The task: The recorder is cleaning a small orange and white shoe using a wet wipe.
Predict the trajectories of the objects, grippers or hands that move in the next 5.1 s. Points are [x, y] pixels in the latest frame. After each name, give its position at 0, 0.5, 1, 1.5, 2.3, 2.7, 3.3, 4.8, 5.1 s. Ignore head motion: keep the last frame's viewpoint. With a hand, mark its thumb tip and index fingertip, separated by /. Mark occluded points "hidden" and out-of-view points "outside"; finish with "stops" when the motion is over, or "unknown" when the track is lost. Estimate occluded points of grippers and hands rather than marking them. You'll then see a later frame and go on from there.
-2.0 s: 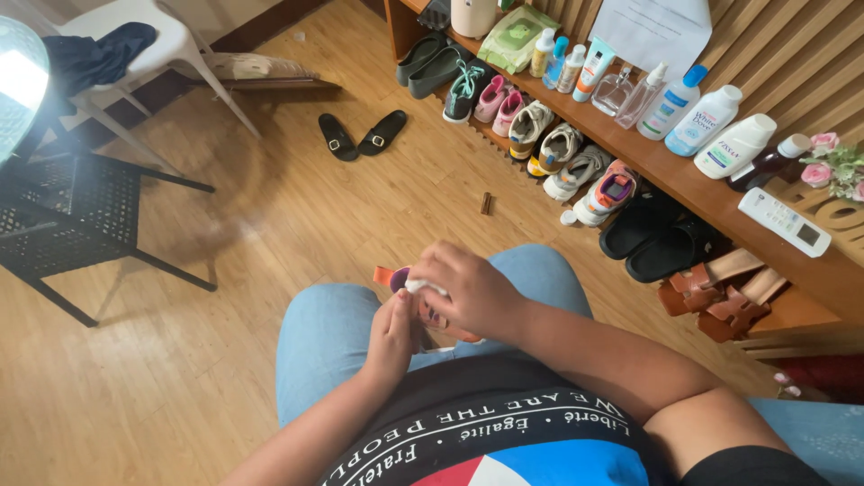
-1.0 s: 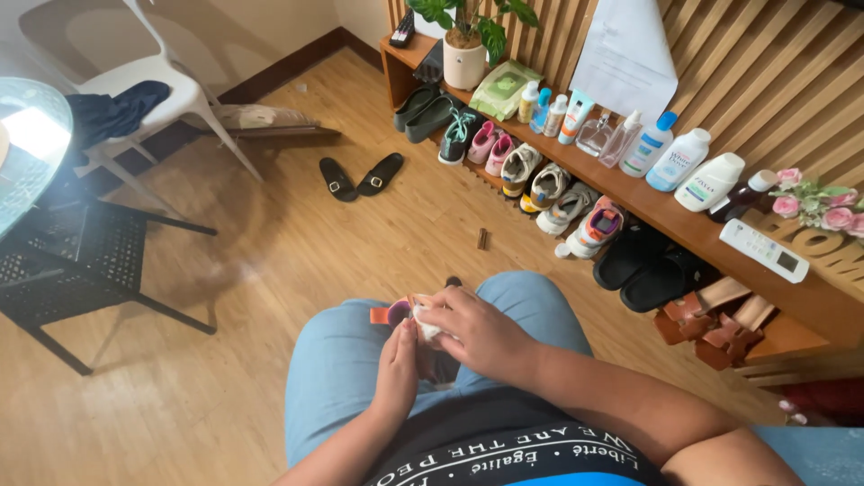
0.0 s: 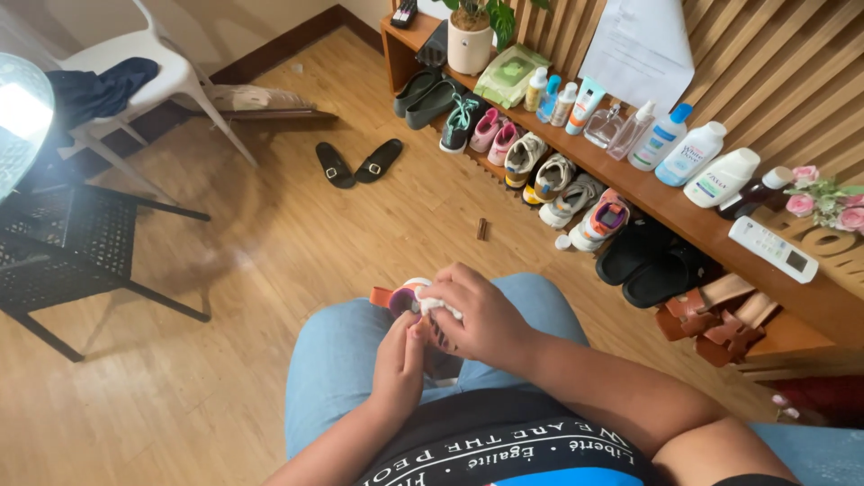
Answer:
small orange and white shoe: [427, 312] [425, 286] [402, 275] [413, 280] [421, 264] [418, 262] [433, 264] [443, 260] [435, 263]
white wet wipe: [439, 308] [422, 304] [464, 288] [435, 288] [452, 269] [434, 264] [445, 243] [442, 293] [448, 269]
left hand: [414, 322]/[423, 347] [446, 338]/[442, 318] [434, 334]/[421, 300] [450, 350]/[440, 299] [454, 337]/[439, 288] [445, 325]/[439, 302] [448, 314]/[452, 291] [461, 330]/[451, 282] [464, 334]/[450, 282]
right hand: [435, 307]/[420, 297] [435, 310]/[414, 299] [479, 290]/[476, 284] [433, 302]/[423, 267] [439, 273]/[430, 256] [439, 275]/[420, 258] [448, 264]/[430, 237] [449, 307]/[437, 291] [458, 277]/[445, 262]

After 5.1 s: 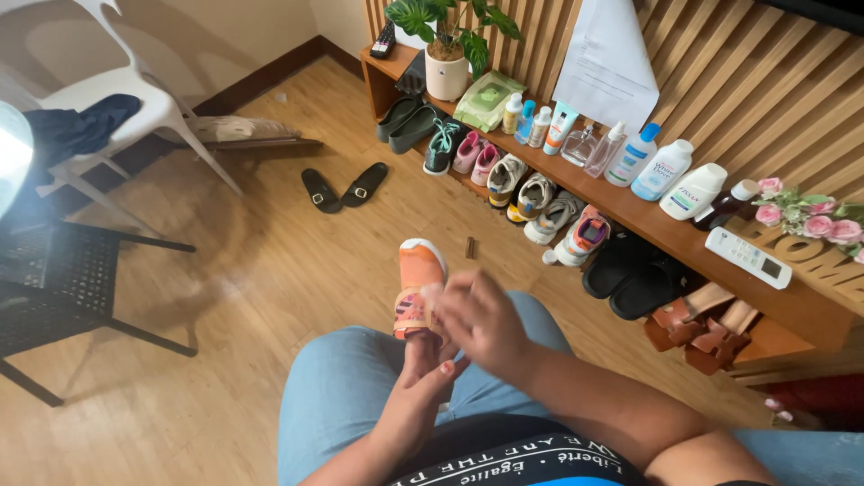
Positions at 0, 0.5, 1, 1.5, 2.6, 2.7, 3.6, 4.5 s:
white wet wipe: [432, 296] [427, 310] [431, 283] [424, 310] [431, 316] [440, 293] [439, 286] [440, 282]
left hand: [451, 360]/[435, 307] [452, 366]/[438, 317] [454, 369]/[448, 332] [449, 364]/[438, 314] stops
right hand: [442, 303]/[428, 289] [438, 319]/[422, 307] [443, 295]/[427, 282] [439, 322]/[419, 307] [446, 325]/[426, 314] [450, 307]/[430, 297] [452, 303]/[432, 287] [450, 290]/[439, 271]

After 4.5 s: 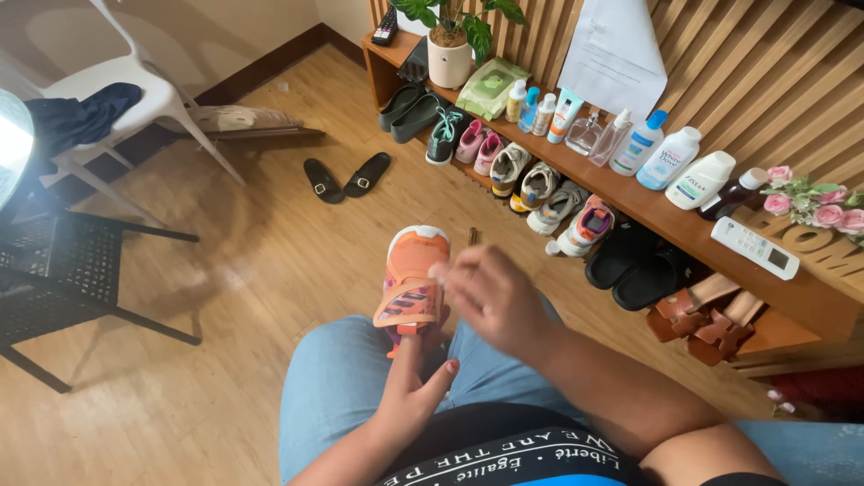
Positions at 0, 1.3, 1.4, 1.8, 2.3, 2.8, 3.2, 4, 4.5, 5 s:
small orange and white shoe: [413, 282] [412, 290] [408, 290] [413, 302] [411, 304] [434, 331] [427, 320] [416, 307] [412, 295] [417, 274]
white wet wipe: [440, 274] [452, 319] [450, 322] [422, 347] [432, 319] [435, 305] [448, 323] [425, 334] [516, 290] [415, 292]
left hand: [454, 360]/[436, 308] [423, 336]/[433, 322] [417, 332]/[425, 326] [433, 345]/[413, 359] [428, 339]/[430, 344] [440, 356]/[432, 358] [436, 349]/[433, 352] [424, 339]/[425, 335] [398, 321]/[403, 304] [440, 359]/[435, 301]
right hand: [450, 282]/[439, 263] [441, 319]/[429, 309] [442, 323]/[430, 312] [432, 352]/[415, 337] [441, 334]/[426, 310] [447, 312]/[433, 297] [444, 325]/[431, 308] [438, 345]/[417, 330] [520, 276]/[497, 260] [438, 309]/[412, 288]

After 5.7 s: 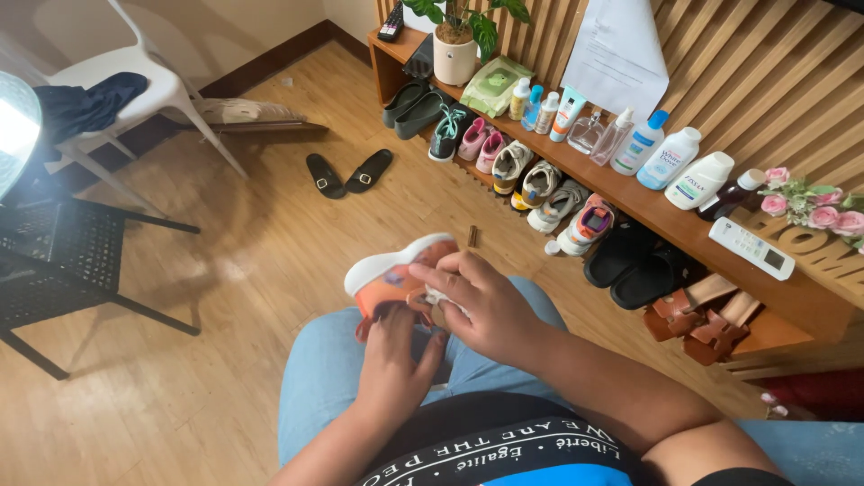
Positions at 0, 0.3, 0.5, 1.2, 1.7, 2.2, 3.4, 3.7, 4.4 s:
small orange and white shoe: [398, 275] [405, 285] [410, 286] [400, 287] [405, 289] [408, 292] [410, 294] [408, 296] [407, 265]
white wet wipe: [443, 301] [445, 314] [453, 313] [447, 321] [426, 317] [429, 296] [426, 297] [424, 302] [427, 285]
left hand: [437, 335]/[427, 320] [428, 321]/[416, 310] [425, 326]/[423, 305] [425, 325]/[407, 316] [433, 332]/[415, 325] [433, 330]/[424, 324] [437, 335]/[425, 319] [437, 333]/[424, 322] [420, 329]/[418, 280]
right hand: [447, 298]/[414, 272] [448, 316]/[409, 286] [457, 317]/[417, 295] [447, 328]/[423, 304] [436, 326]/[420, 309] [437, 306]/[424, 301] [439, 306]/[424, 301] [436, 309]/[423, 305] [434, 304]/[419, 283]

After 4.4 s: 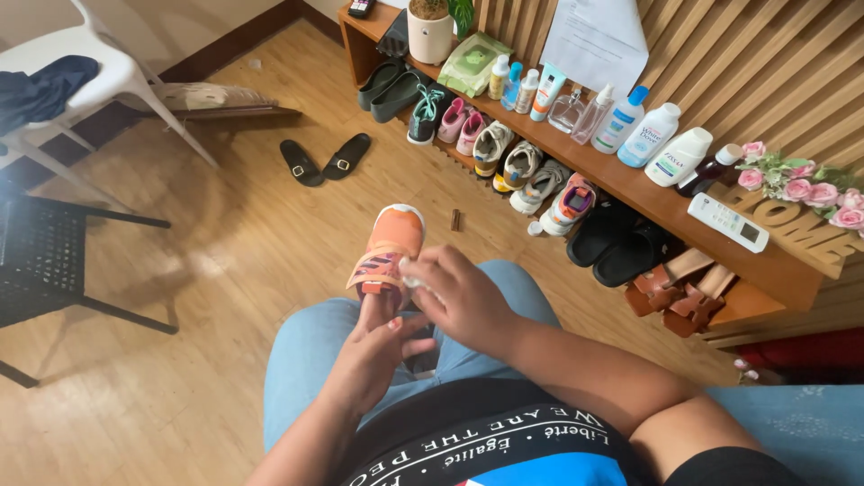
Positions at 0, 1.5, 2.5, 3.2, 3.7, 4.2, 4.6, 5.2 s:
small orange and white shoe: [389, 252] [403, 243] [391, 270] [403, 292] [407, 294] [409, 292] [416, 290] [412, 298]
white wet wipe: [410, 273] [436, 275] [419, 309] [420, 302] [412, 357] [440, 299] [407, 286] [408, 274]
left hand: [404, 318]/[401, 268] [397, 307]/[389, 293] [396, 311]/[402, 322] [372, 297]/[392, 315] [375, 298]/[385, 289] [380, 301]/[393, 293] [388, 301]/[407, 295] [384, 300]/[405, 292]
right hand: [417, 291]/[402, 270] [412, 277]/[415, 254] [424, 321]/[412, 303] [419, 319]/[407, 301] [406, 357]/[397, 342] [432, 315]/[429, 285] [404, 326]/[378, 285] [423, 286]/[389, 261]

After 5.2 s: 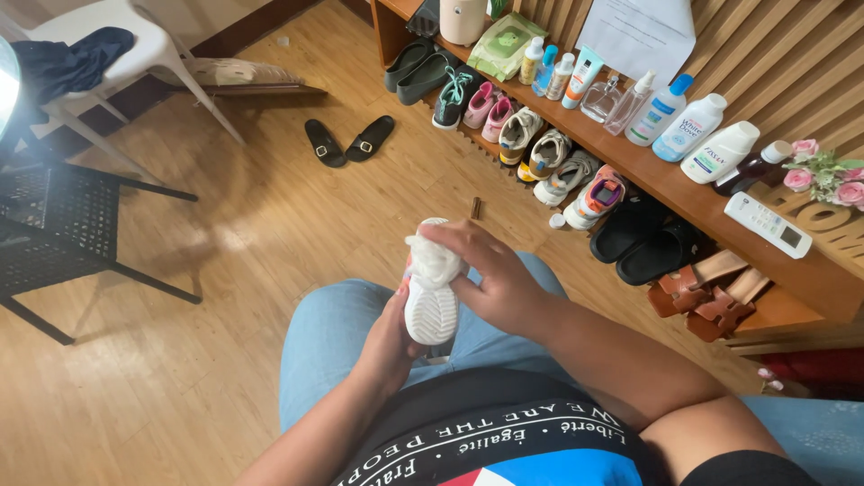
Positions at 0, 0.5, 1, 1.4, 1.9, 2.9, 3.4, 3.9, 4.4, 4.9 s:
small orange and white shoe: [432, 283] [414, 270] [428, 278] [424, 280] [429, 291] [422, 261] [421, 265] [409, 253] [405, 264] [410, 273]
white wet wipe: [433, 259] [426, 270] [441, 243] [437, 251] [440, 239] [415, 305] [422, 278] [456, 265] [458, 273] [402, 308]
left hand: [404, 284]/[425, 277] [393, 274]/[410, 276] [400, 285]/[412, 288] [407, 293]/[419, 285] [400, 283]/[420, 293] [395, 288]/[412, 294] [407, 288]/[417, 290] [420, 296]/[404, 277] [389, 281]/[396, 287] [421, 296]/[418, 305]
right hand: [447, 272]/[415, 244] [427, 294]/[420, 260] [449, 261]/[433, 256] [443, 271]/[428, 272] [453, 239]/[435, 240] [425, 309]/[413, 316] [439, 289]/[412, 295] [467, 271]/[429, 221] [469, 272]/[433, 258] [411, 305]/[392, 292]

